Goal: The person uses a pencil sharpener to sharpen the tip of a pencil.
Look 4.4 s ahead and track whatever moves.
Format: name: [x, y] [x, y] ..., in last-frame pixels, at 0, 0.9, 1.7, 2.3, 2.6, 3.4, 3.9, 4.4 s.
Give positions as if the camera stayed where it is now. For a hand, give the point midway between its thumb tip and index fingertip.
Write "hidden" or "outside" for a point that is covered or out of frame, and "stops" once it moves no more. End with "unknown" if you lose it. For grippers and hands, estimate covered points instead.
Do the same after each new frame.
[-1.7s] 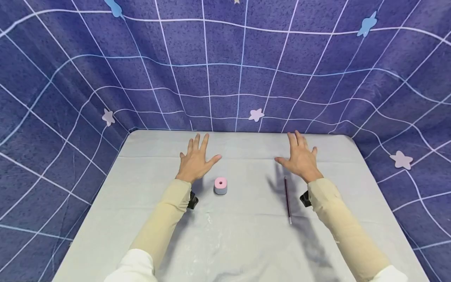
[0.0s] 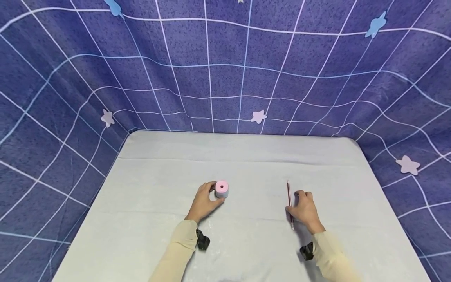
pink and blue pencil sharpener: [222, 189] [222, 189] [224, 183] [228, 178] [230, 176] [238, 185] [238, 189] [232, 187]
red striped pencil: [290, 204] [291, 203] [290, 189] [272, 182] [266, 182] [262, 188] [263, 191] [255, 192]
left hand: [216, 191] [218, 190] [220, 184] [222, 178] [224, 176] [232, 185] [235, 185] [229, 181]
right hand: [288, 200] [288, 205] [288, 191] [274, 184] [269, 183] [263, 187] [260, 192] [252, 196]

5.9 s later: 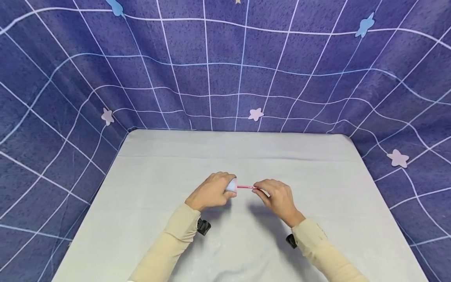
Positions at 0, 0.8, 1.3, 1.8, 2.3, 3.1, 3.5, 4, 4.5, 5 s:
pink and blue pencil sharpener: [230, 186] [228, 179] [235, 186] [228, 175] [230, 174] [236, 184] [233, 181] [233, 178] [235, 179] [237, 185]
red striped pencil: [250, 187] [250, 180] [253, 185] [250, 175] [253, 176] [253, 184] [254, 181] [254, 178] [255, 179] [254, 184]
left hand: [231, 186] [230, 182] [235, 184] [232, 176] [234, 179] [237, 182] [235, 179] [236, 182] [236, 179] [237, 183]
right hand: [248, 189] [247, 180] [251, 187] [248, 175] [251, 175] [251, 187] [251, 182] [253, 176] [250, 181] [250, 187]

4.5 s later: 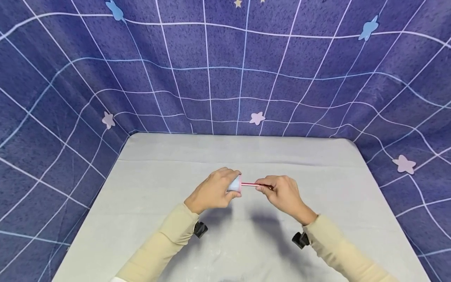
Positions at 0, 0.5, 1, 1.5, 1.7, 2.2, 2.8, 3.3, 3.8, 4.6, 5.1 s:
pink and blue pencil sharpener: [235, 184] [237, 190] [231, 185] [235, 189] [239, 197] [238, 195] [230, 184] [244, 189] [236, 189] [237, 187] [242, 193]
red striped pencil: [255, 185] [255, 190] [252, 185] [255, 190] [256, 198] [257, 194] [252, 185] [260, 190] [254, 189] [256, 188] [258, 193]
left hand: [237, 185] [237, 189] [235, 189] [236, 190] [240, 195] [238, 192] [234, 187] [242, 186] [235, 188] [240, 186] [241, 191]
right hand: [250, 187] [251, 193] [251, 184] [249, 193] [253, 200] [252, 197] [250, 183] [254, 195] [249, 191] [253, 192] [254, 197]

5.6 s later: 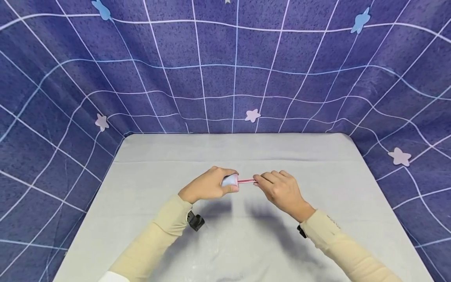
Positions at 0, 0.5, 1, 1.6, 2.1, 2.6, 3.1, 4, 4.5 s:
pink and blue pencil sharpener: [230, 181] [232, 177] [228, 177] [235, 191] [234, 190] [230, 188] stops
red striped pencil: [252, 181] [251, 178] [248, 178] [253, 192] [253, 190] [252, 187] [251, 188] [249, 188] [252, 191]
right hand: [249, 180] [249, 178] [247, 178] [250, 195] [249, 194] [250, 186] [245, 191] [245, 189] [249, 190]

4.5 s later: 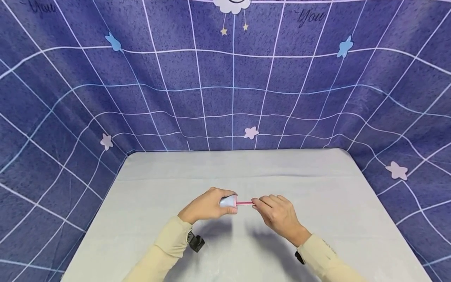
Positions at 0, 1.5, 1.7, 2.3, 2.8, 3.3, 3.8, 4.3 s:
pink and blue pencil sharpener: [228, 202] [230, 212] [229, 206] [228, 203] [234, 206] [236, 210] [227, 202] [227, 204]
right hand: [248, 203] [245, 215] [245, 207] [246, 204] [247, 209] [250, 213] [245, 204] [246, 204]

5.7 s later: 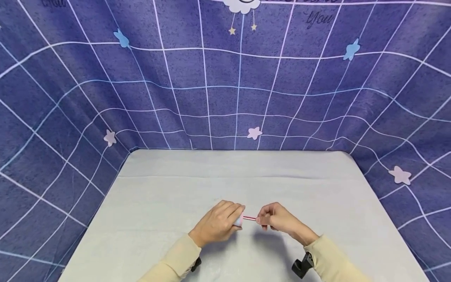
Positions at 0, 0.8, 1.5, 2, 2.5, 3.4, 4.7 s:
pink and blue pencil sharpener: [239, 219] [231, 209] [234, 212] [237, 213] [230, 203] [238, 213] [239, 208]
red striped pencil: [255, 219] [252, 209] [253, 213] [255, 213] [252, 203] [254, 214] [255, 208]
left hand: [239, 216] [234, 209] [237, 211] [239, 212] [236, 207] [238, 210] [240, 206]
right hand: [252, 222] [249, 211] [250, 216] [253, 216] [249, 202] [250, 217] [250, 211]

